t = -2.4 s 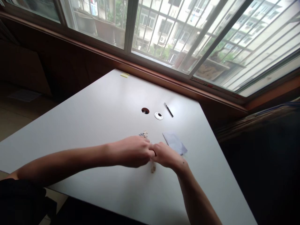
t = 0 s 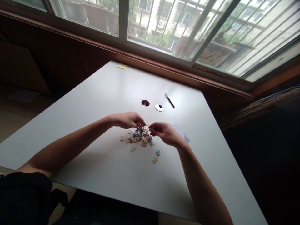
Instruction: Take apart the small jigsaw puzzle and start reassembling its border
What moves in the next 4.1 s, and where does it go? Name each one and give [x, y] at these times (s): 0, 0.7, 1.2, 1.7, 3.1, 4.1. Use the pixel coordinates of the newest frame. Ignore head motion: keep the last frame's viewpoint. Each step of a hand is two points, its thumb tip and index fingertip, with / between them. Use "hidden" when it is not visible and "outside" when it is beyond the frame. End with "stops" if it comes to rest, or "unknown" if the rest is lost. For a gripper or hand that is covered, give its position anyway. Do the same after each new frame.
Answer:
left hand: [139, 128]/[146, 129] [137, 132]/[135, 132] [143, 127]/[143, 128] [136, 126]/[137, 129] [142, 125]/[147, 125] [143, 134]/[145, 132]
right hand: [152, 131]/[149, 130] [154, 148]/[154, 146] [146, 129]/[147, 132] [150, 131]/[148, 132] [155, 131]/[152, 132] [151, 139]/[150, 132]

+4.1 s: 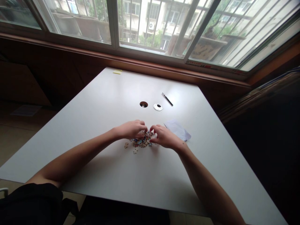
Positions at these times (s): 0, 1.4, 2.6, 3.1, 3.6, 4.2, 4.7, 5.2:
pile of small jigsaw pieces: [142, 140] [144, 135] [125, 131] [126, 129] [117, 129] [111, 122] [111, 127] [110, 133]
colorful puzzle reference picture: [178, 131] [178, 132] [158, 113] [176, 128] [176, 133] [179, 141] [159, 142] [114, 122]
left hand: [143, 136]/[145, 133] [153, 143]/[154, 134] [141, 139]/[142, 126] [143, 138]/[147, 128] [165, 149]/[164, 133] [122, 127]/[125, 118] [151, 143]/[156, 141] [107, 131]/[117, 120]
right hand: [152, 139]/[151, 133] [176, 130]/[183, 128] [161, 119]/[160, 121] [180, 128]/[180, 127] [176, 126]/[176, 127] [175, 133]/[172, 130] [159, 143]/[156, 138] [161, 140]/[160, 137]

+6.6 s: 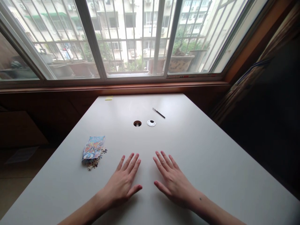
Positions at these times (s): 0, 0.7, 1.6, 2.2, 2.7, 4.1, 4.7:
pile of small jigsaw pieces: [94, 160] [94, 160] [94, 160] [94, 160] [101, 151] [126, 169] [130, 168]
colorful puzzle reference picture: [94, 148] [94, 148] [124, 144] [153, 141] [157, 137] stops
left hand: [141, 187]/[142, 161] [118, 161]/[121, 145] [122, 156]/[126, 146] [121, 157]/[124, 147] [109, 150]/[107, 140] [110, 154]/[107, 141] [132, 179]/[131, 152]
right hand: [156, 180]/[153, 158] [163, 180]/[156, 162] [163, 177]/[158, 168] [155, 153]/[154, 149] [162, 147]/[159, 143] stops

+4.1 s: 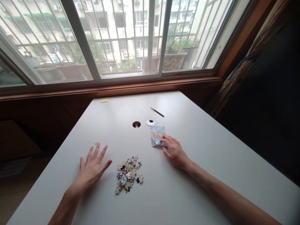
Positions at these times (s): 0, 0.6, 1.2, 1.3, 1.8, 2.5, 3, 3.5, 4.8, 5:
pile of small jigsaw pieces: [128, 174] [133, 172] [149, 171] [150, 171] [146, 177] [146, 177] [140, 177] [142, 180] stops
single jigsaw piece: hidden hidden hidden hidden hidden [153, 169] [154, 161] [158, 153] [161, 153] [161, 153]
left hand: [110, 160]/[107, 146] [136, 184]/[133, 156] [152, 177]/[154, 160] [151, 178]/[154, 165] [147, 174]/[150, 173] [153, 184]/[151, 182] [151, 187]/[153, 186] [151, 186]/[154, 184] [151, 178]/[153, 179] [151, 178]/[153, 178]
right hand: [165, 148]/[161, 142] [165, 148]/[161, 142] [154, 178]/[149, 164] [154, 179]/[149, 166] [155, 175]/[150, 168] [155, 172]/[152, 169] [158, 162]/[151, 161] [160, 153]/[159, 153] [156, 180]/[154, 179] [156, 178]/[155, 178]

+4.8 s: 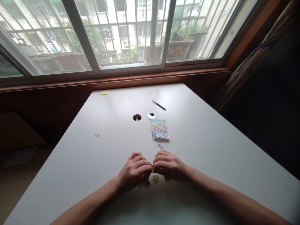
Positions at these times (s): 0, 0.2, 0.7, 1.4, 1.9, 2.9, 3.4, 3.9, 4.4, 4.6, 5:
pile of small jigsaw pieces: [143, 179] [143, 179] [143, 179] [143, 179] [132, 164] [133, 167] [134, 176] stops
single jigsaw piece: [153, 170] [153, 168] [156, 147] [159, 145] [159, 145] [159, 146] [159, 147] [159, 147] [159, 147] hidden hidden
single jigsaw piece: hidden hidden hidden hidden hidden hidden hidden [153, 168] [153, 167] [154, 163] [157, 157]
left hand: [150, 170]/[152, 170] [150, 169]/[152, 169] [148, 168]/[151, 169] [151, 179]/[157, 169] [155, 183]/[162, 169] [152, 179]/[155, 162] [134, 164]/[135, 168] [149, 168]/[153, 171] [151, 166]/[153, 169] [145, 161]/[150, 163] [138, 156]/[142, 157]
right hand: [155, 172]/[153, 170] [155, 170]/[154, 170] [159, 148]/[157, 146] [160, 146]/[159, 148] [159, 146]/[158, 147] [160, 146]/[159, 147] [158, 148]/[157, 148] [154, 172]/[152, 167] [155, 170]/[153, 170] [158, 163]/[157, 164] [159, 157]/[161, 157]

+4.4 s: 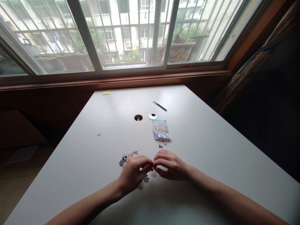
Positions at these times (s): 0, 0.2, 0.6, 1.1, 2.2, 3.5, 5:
pile of small jigsaw pieces: [131, 164] [131, 164] [131, 164] [131, 164] hidden [134, 171] [134, 171]
single jigsaw piece: [154, 166] [156, 163] [158, 157] [155, 157] [156, 154] hidden hidden
left hand: [153, 166]/[155, 169] [147, 161]/[152, 162] [140, 155]/[143, 156] [141, 158]/[144, 159] unknown
right hand: [157, 170]/[154, 169] [159, 162]/[158, 164] [160, 157]/[162, 157] [157, 156]/[157, 156] [159, 154]/[158, 155] [159, 162]/[158, 163] [157, 168]/[156, 167]

